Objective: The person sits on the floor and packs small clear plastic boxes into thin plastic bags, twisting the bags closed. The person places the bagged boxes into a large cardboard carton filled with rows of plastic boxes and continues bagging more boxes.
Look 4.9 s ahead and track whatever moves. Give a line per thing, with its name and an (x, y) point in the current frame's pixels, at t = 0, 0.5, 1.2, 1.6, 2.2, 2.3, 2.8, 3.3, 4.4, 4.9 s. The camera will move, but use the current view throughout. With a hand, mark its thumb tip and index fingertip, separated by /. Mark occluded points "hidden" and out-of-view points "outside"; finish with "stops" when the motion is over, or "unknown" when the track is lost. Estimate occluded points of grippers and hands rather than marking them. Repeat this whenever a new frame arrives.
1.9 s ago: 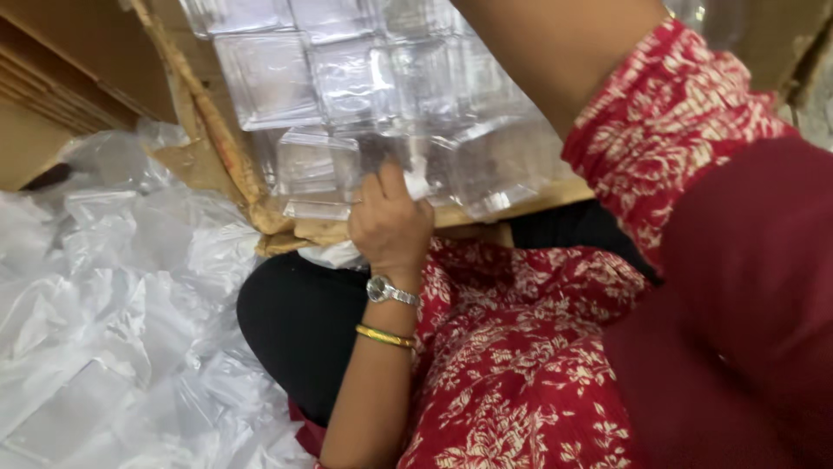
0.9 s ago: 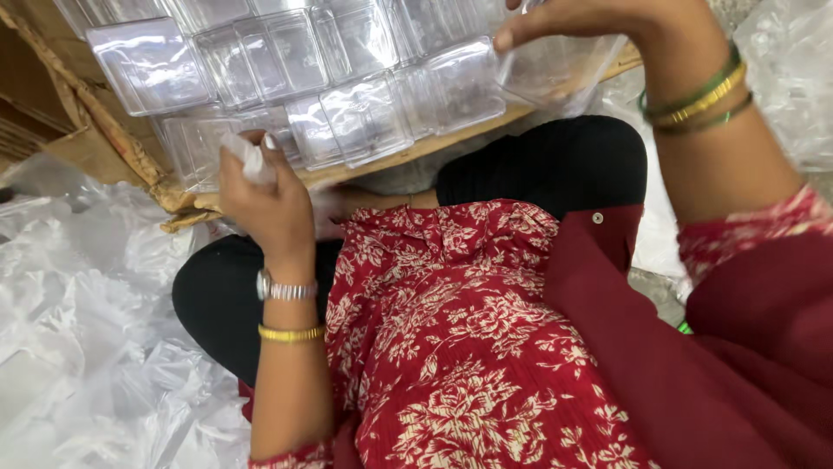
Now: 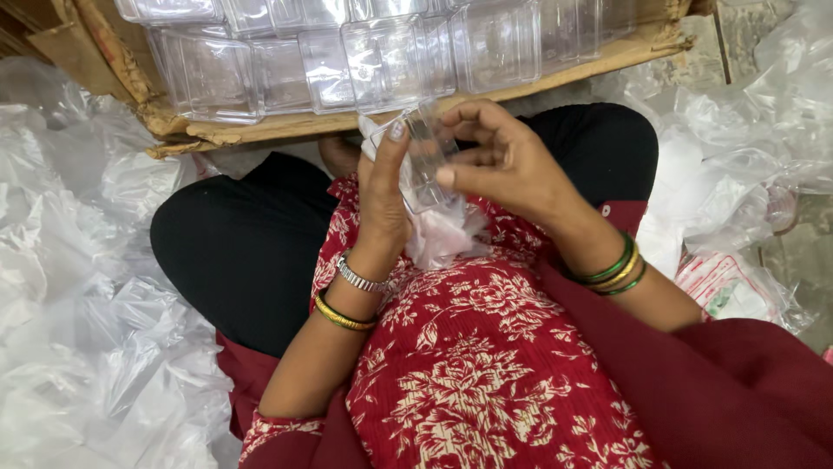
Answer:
bunch of thin plastic bags: (436, 228) (435, 233) (406, 200) (408, 194) (410, 198) (421, 205) (415, 178) (381, 123) (466, 182) (495, 194)
small clear plastic box: (424, 159) (435, 168) outside hidden hidden hidden hidden hidden hidden hidden
thin plastic bag with clear box: hidden hidden hidden hidden hidden hidden (456, 157) (449, 4) (583, 225) (712, 210)
left hand: (396, 126)/(418, 111) (412, 140)/(416, 106) (411, 149)/(382, 98) (387, 144)/(373, 116) (420, 154)/(397, 127) (429, 160)/(411, 144) (408, 107)/(417, 124) outside (503, 163)/(483, 153) (513, 174)/(517, 163)
right hand: (444, 170)/(446, 120) (451, 207)/(454, 94) (459, 61)/outside (432, 61)/(446, 35) (465, 155)/(458, 138) (457, 157)/(456, 143) (524, 77)/(505, 97) outside (625, 200)/(598, 177) (691, 169)/(754, 191)

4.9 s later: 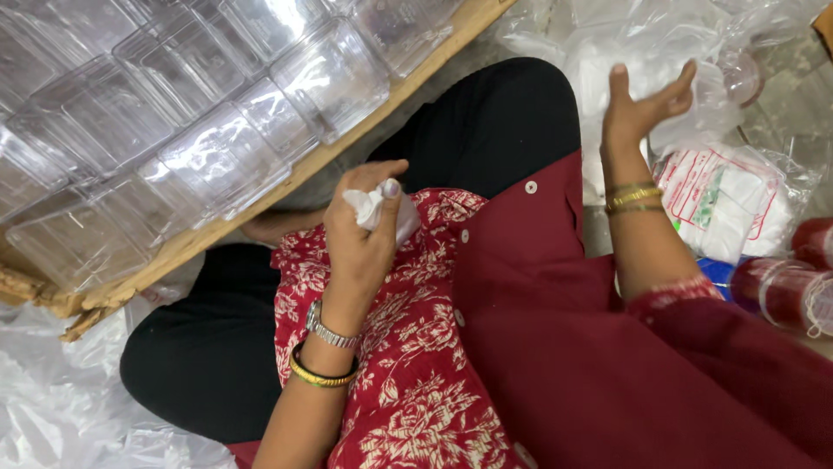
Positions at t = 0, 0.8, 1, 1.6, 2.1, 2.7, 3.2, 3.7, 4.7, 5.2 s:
bunch of thin plastic bags: (385, 211) (400, 209) (402, 213) (399, 217) (371, 221) (327, 256) (285, 269) (272, 211) (350, 229) (365, 199)
thin plastic bag with clear box: (664, 91) (679, 81) (662, 20) hidden hidden hidden hidden hidden hidden hidden
thin plastic bag with clear box: hidden hidden hidden hidden hidden (349, 237) (331, 246) (271, 165) (518, 136) outside
left hand: (391, 183)/(395, 168) (414, 182)/(409, 181) (408, 185)/(403, 187) (395, 179)/(395, 185) (379, 195)/(367, 193) (306, 213)/(290, 215) (250, 234)/(261, 232) (189, 139)/(186, 151) (327, 168)/(324, 171) (349, 151)/(339, 138)
right hand: (623, 57)/(702, 51) (660, 106)/(725, 73) (666, 14)/outside (501, 62)/(506, 29) (539, 22)/(543, 15) (337, 182)/(338, 171) (321, 155)/(337, 180) (271, 88)/(251, 59) (514, 88)/(487, 85) outside

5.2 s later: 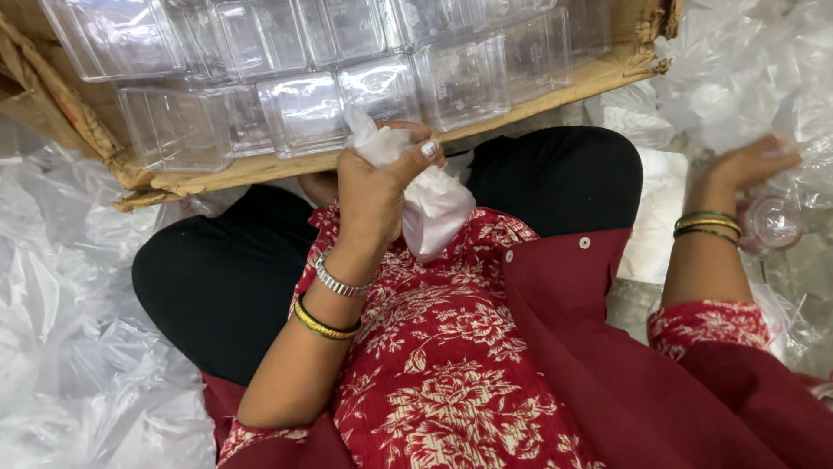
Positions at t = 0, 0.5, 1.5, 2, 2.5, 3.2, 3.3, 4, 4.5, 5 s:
bunch of thin plastic bags: (423, 195) (436, 197) (421, 192) (437, 160) (440, 123) (431, 206) (434, 204) (402, 209) (348, 204) (317, 196)
thin plastic bag with clear box: hidden hidden (482, 199) (493, 111) (519, 192) (723, 140) (717, 124) hidden hidden hidden
thin plastic bag with clear box: hidden hidden hidden hidden hidden hidden hidden (415, 241) (390, 234) (339, 106)
left hand: (430, 149)/(424, 135) (438, 142)/(426, 131) (422, 116)/(430, 115) (424, 38)/(420, 49) (472, 109)/(467, 124) (447, 150)/(444, 139) (436, 138)/(435, 134) (408, 158)/(406, 140) (360, 165)/(357, 162) (284, 115)/(286, 120)
right hand: (796, 121)/(811, 127) (532, 146)/(529, 140) (561, 91)/(547, 92) (520, 42)/(509, 43) (515, 161)/(494, 158) (754, 145)/(767, 149) (726, 135)/(740, 136) (438, 163)/(435, 153) (417, 157)/(412, 151) (388, 40)/(391, 41)

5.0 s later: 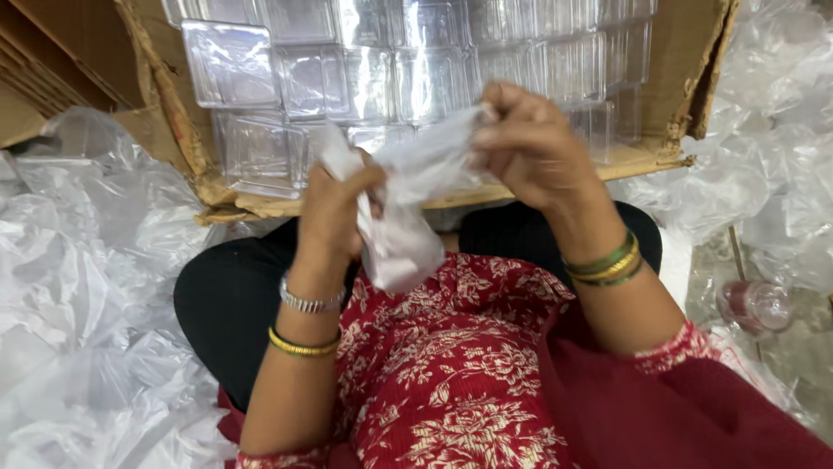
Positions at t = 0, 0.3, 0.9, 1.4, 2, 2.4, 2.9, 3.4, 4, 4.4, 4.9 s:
bunch of thin plastic bags: (391, 234) (349, 208) (385, 207) (425, 227) (479, 275) (467, 276) (456, 247) (380, 259) (392, 277) (358, 252) (349, 207)
thin plastic bag with clear box: (429, 159) (378, 122) (395, 121) (499, 261) (754, 220) (745, 195) hidden hidden hidden hidden hidden
thin plastic bag with clear box: hidden hidden hidden hidden hidden hidden hidden (415, 302) (433, 291) (406, 236) (375, 188)
left hand: (378, 160)/(375, 164) (318, 65)/(308, 71) (333, 89)/(349, 96) (449, 191)/(450, 204) (500, 252)/(502, 240) (484, 256)/(484, 248) (474, 224)/(461, 218) (409, 236)/(399, 232) (391, 228)/(405, 233) (352, 183)/(362, 184) (354, 144)/(348, 157)
right hand: (486, 112)/(488, 114) (383, 62)/(381, 32) (429, 69)/(422, 35) (525, 222)/(496, 225) (797, 227)/(788, 224) (740, 199)/(752, 207) (507, 226)/(507, 209) (442, 229)/(442, 215) (468, 183)/(456, 200) (474, 146)/(475, 148) (404, 147)/(383, 102)

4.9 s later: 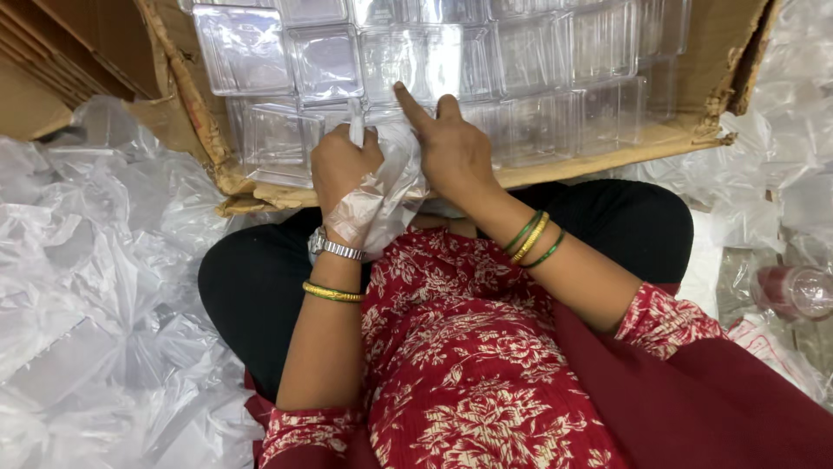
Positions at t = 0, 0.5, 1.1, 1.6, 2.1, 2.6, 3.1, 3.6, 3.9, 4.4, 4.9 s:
bunch of thin plastic bags: (367, 195) (357, 195) (331, 190) (406, 220) (485, 252) (470, 231) (218, 259) (382, 213) (389, 239) (359, 243) (331, 237)
thin plastic bag with clear box: (393, 176) (388, 170) (378, 185) (488, 227) (681, 241) (760, 180) hidden hidden hidden hidden hidden
thin plastic bag with clear box: hidden hidden hidden hidden hidden hidden hidden hidden (422, 262) (402, 249) (379, 225)
left hand: (372, 131)/(366, 144) (362, 135)/(356, 144) (336, 137)/(344, 142) (429, 181)/(430, 191) (514, 205)/(500, 201) (475, 199)/(479, 193) (315, 133)/(278, 141) (385, 184)/(376, 166) (379, 201)/(371, 178) (365, 208)/(358, 202) (331, 172)/(321, 170)
right hand: (423, 132)/(401, 86) (416, 135)/(423, 115) (426, 124)/(421, 116) (509, 185)/(473, 167) (711, 232)/(686, 209) (782, 180)/(783, 183) (730, 140)/(758, 117) (458, 196)/(458, 178) (422, 195)/(421, 187) (425, 193)/(420, 188) (424, 133)/(429, 121)

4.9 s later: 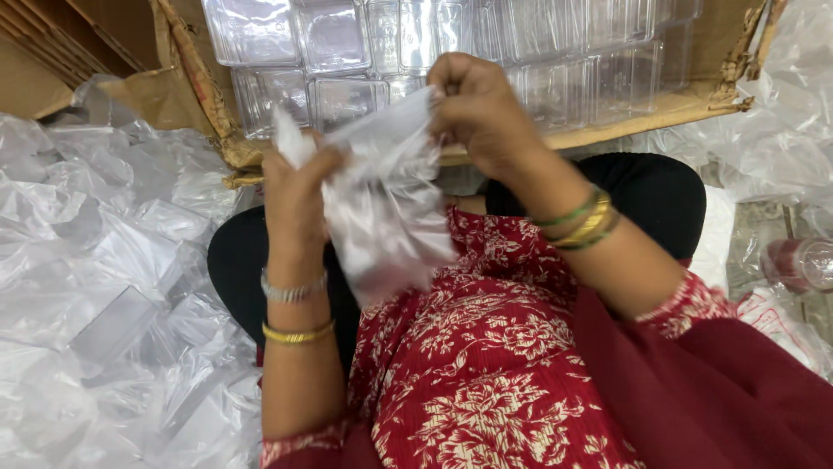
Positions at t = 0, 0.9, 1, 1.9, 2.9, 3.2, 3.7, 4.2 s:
bunch of thin plastic bags: (341, 208) (403, 207) (420, 209) (497, 235) (440, 188) (443, 202) (415, 198) (429, 206)
thin plastic bag with clear box: (388, 195) (452, 175) (480, 191) (783, 148) hidden hidden hidden hidden
thin plastic bag with clear box: hidden hidden hidden hidden (488, 216) (470, 226) (469, 230) (477, 207)
left hand: (340, 142)/(330, 141) (398, 140)/(408, 146) (436, 143)/(447, 146) (515, 180)/(525, 173) (468, 163)/(454, 137) (465, 167)/(451, 158) (429, 161)/(416, 153) (421, 125)/(425, 143)
right hand: (432, 102)/(437, 90) (494, 114)/(463, 95) (530, 137)/(488, 119) outside (515, 150)/(508, 139) (483, 161)/(487, 151) (496, 140)/(492, 157) (533, 108)/(527, 119)

